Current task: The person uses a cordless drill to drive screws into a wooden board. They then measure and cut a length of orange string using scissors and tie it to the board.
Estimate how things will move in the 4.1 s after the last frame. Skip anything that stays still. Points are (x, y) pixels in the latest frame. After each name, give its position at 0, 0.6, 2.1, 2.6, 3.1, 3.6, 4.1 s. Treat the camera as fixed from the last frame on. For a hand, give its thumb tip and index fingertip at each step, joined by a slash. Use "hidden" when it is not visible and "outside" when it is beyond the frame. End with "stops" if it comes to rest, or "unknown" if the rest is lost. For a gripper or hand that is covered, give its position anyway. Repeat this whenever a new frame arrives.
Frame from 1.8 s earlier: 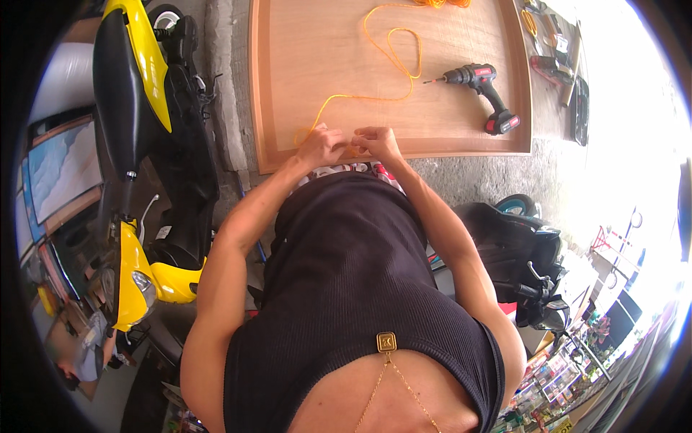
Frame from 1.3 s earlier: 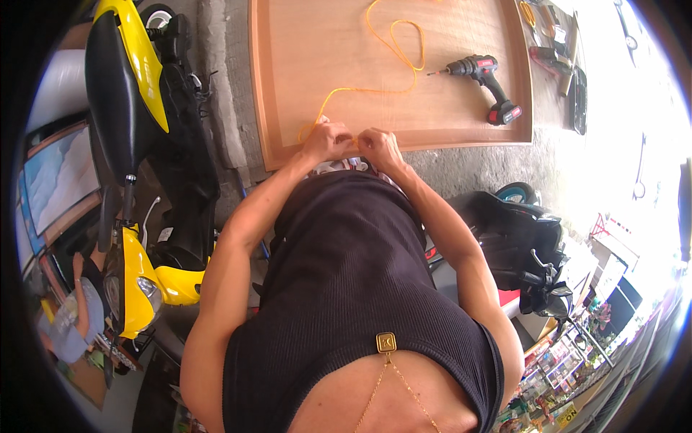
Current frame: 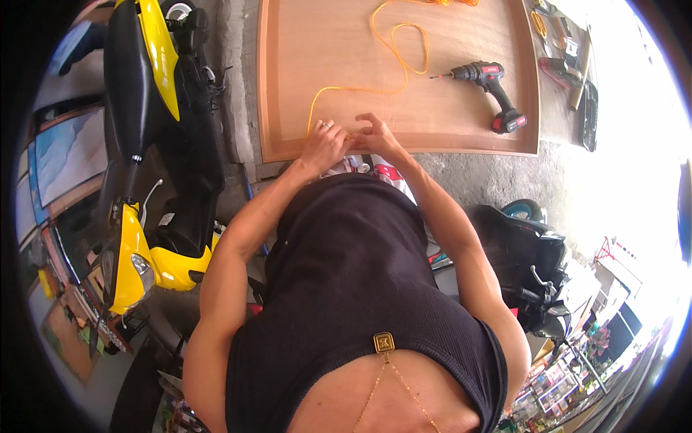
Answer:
length of orange string: (384, 91) (394, 90) (405, 99) (405, 99) (398, 99) (403, 100) (391, 96)
left hand: (353, 143)/(343, 140) (348, 128)/(345, 127) (344, 138)/(344, 134) (345, 135)/(343, 130) (337, 133)/(336, 129) (335, 127)/(341, 125) (337, 128)/(335, 125)
right hand: (354, 137)/(356, 119) (347, 142)/(346, 138) (352, 132)/(353, 128) (350, 138)/(353, 138) (347, 137)/(342, 133) (349, 135)/(346, 128) (344, 136)/(348, 112)

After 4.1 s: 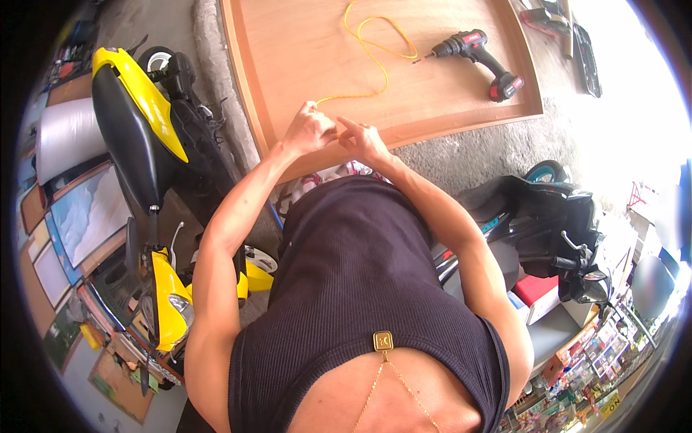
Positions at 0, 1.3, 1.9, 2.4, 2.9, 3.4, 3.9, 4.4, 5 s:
length of orange string: (378, 92) (284, 90) (266, 30) (266, 25) (275, 37) (277, 35) (276, 8) outside outside
left hand: (334, 136)/(331, 134) (228, 48)/(227, 45) outside outside outside outside outside outside outside
right hand: (342, 143)/(341, 118) (310, 149)/(328, 128) (247, 76)/(283, 68) (231, 55)/(271, 48) (238, 72)/(274, 65) (243, 70)/(268, 65) outside outside outside

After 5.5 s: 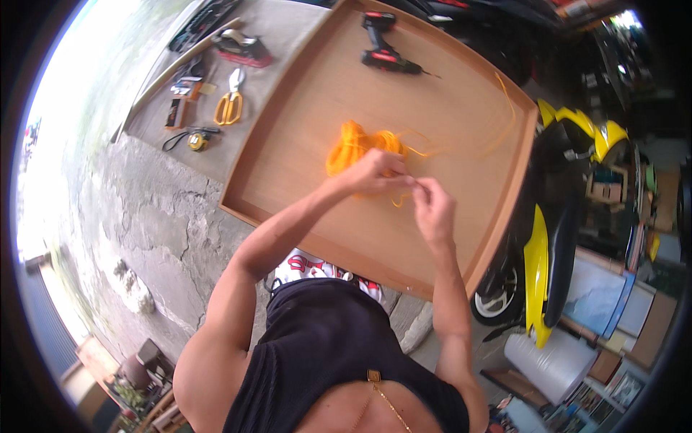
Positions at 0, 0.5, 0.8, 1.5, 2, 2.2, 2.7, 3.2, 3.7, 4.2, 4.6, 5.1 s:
yellow-handled scissors: (231, 97) (231, 97) (239, 95) (416, 154) (462, 229) (469, 225) (465, 226) (484, 240) (432, 231) (377, 194) (391, 197) (235, 131)
bundle of orange string: (362, 149) (362, 149) (362, 149) (362, 149) (362, 149) (362, 149) (362, 149) (376, 160) (352, 150) (234, 104) (230, 95) (230, 95)
length of orange string: (465, 154) (482, 156) (486, 156) (485, 155) (470, 154) (468, 152) (462, 147) (432, 104) stops
left hand: (406, 183)/(403, 180) (406, 168)/(405, 178) (413, 167)/(413, 179) (413, 161)/(413, 159) (430, 180)/(429, 179) (434, 198)/(436, 193) (438, 216)/(439, 215) (399, 176)/(380, 145) (348, 151)/(327, 120) (229, 115)/(231, 86) (333, 170)/(330, 154) (244, 118)/(246, 114)
right hand: (417, 185)/(416, 185) (323, 90)/(328, 82) (232, 119)/(241, 103) (448, 191)/(394, 167) (487, 243)/(438, 240) (493, 240)/(448, 236) (485, 238)/(443, 229) (486, 254)/(465, 230) (424, 241)/(436, 228) (376, 211)/(392, 190) (385, 217)/(406, 202) (474, 218)/(478, 216)

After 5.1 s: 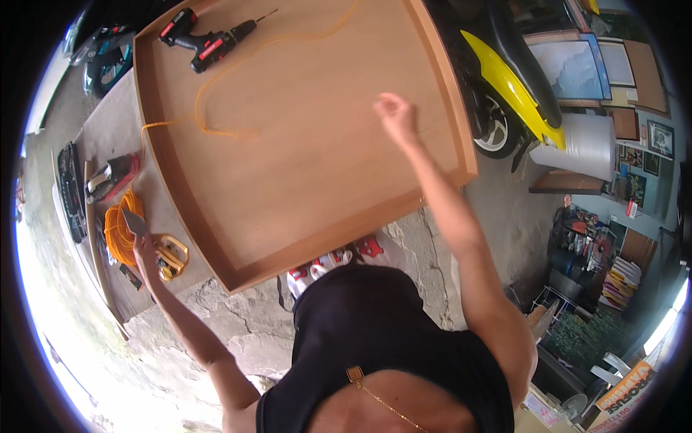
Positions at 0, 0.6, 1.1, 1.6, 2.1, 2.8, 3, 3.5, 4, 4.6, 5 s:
yellow-handled scissors: (155, 244) (137, 269) stops
length of orange string: (265, 43) (233, 62) (307, 99) (358, 92) (362, 99) (355, 104) (352, 105) (349, 83) (375, 67) stops
left hand: (147, 233)/(146, 228) (205, 157)/(197, 161) (361, 205)/(360, 202) (366, 214)/(365, 208) (355, 218)/(355, 209) (348, 207)/(343, 205) (355, 218)/(350, 215) (369, 216)/(365, 216) (370, 220)/(366, 217) (367, 226)/(364, 225) (366, 225)/(363, 226)
right hand: (375, 105)/(380, 99) (388, 76)/(388, 75) (393, 175)/(380, 161) (384, 200)/(382, 197) (380, 205)/(376, 203) (355, 221)/(353, 216) (354, 214)/(352, 212) (344, 67)/(350, 59) (371, 56)/(379, 23) stops

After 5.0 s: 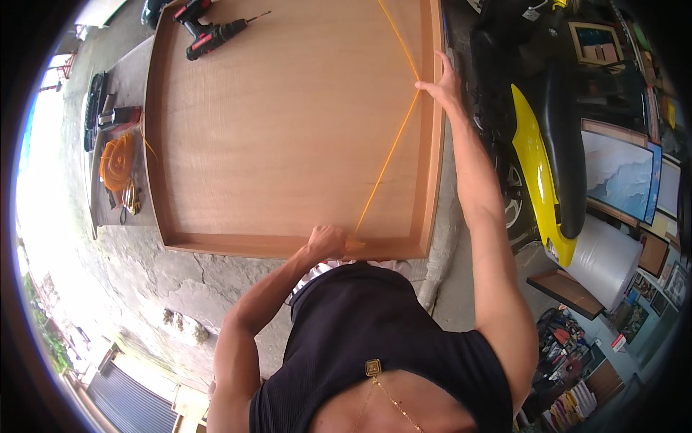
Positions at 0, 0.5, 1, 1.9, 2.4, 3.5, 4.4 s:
length of orange string: (418, 92) (419, 92) (419, 93) (368, 141) (370, 145) (343, 157) (357, 145)
left hand: (342, 248)/(340, 247) (343, 249)/(337, 248) (347, 252)/(344, 247) (344, 240)/(338, 237) (338, 234)/(334, 233) (362, 229)/(362, 230) (342, 238)/(348, 235)
right hand: (419, 83)/(436, 52) (419, 84)/(436, 53) (422, 83)/(436, 52) (346, 211)/(345, 200) (355, 237)/(353, 232) (374, 227)/(372, 217) (350, 230)/(341, 229)

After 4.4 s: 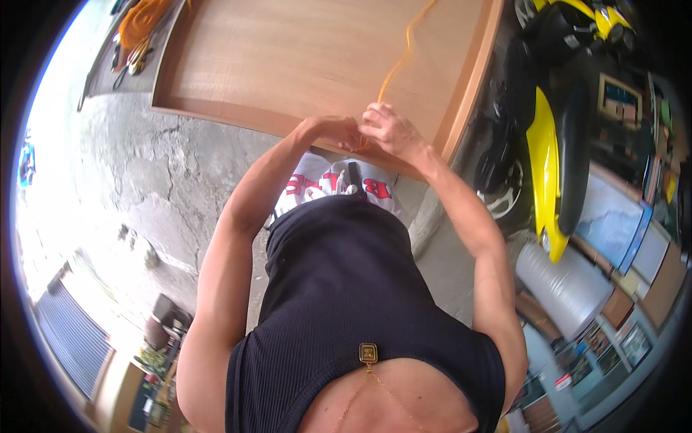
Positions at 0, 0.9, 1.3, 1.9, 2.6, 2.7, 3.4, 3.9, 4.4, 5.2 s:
length of orange string: (405, 54) (374, 80) (373, 81) (376, 93) (382, 94) (382, 93) (387, 93) (389, 93) (395, 83) (360, 56)
left hand: (354, 147)/(360, 148) (356, 143)/(356, 143) (354, 143)/(355, 142) (359, 146)/(360, 143) (363, 148)/(364, 145) (362, 148)/(364, 146) (360, 151)/(366, 144) (348, 110)/(359, 107) (406, 130)/(417, 126) (359, 147)/(350, 148)
right hand: (372, 132)/(362, 129) (371, 136)/(372, 137) (366, 145)/(370, 144) (368, 152)/(373, 153) (368, 157)/(368, 149) (370, 158)/(368, 149) (371, 158)/(367, 146) (365, 155)/(367, 143) (363, 148)/(371, 148) (373, 146)/(368, 151)

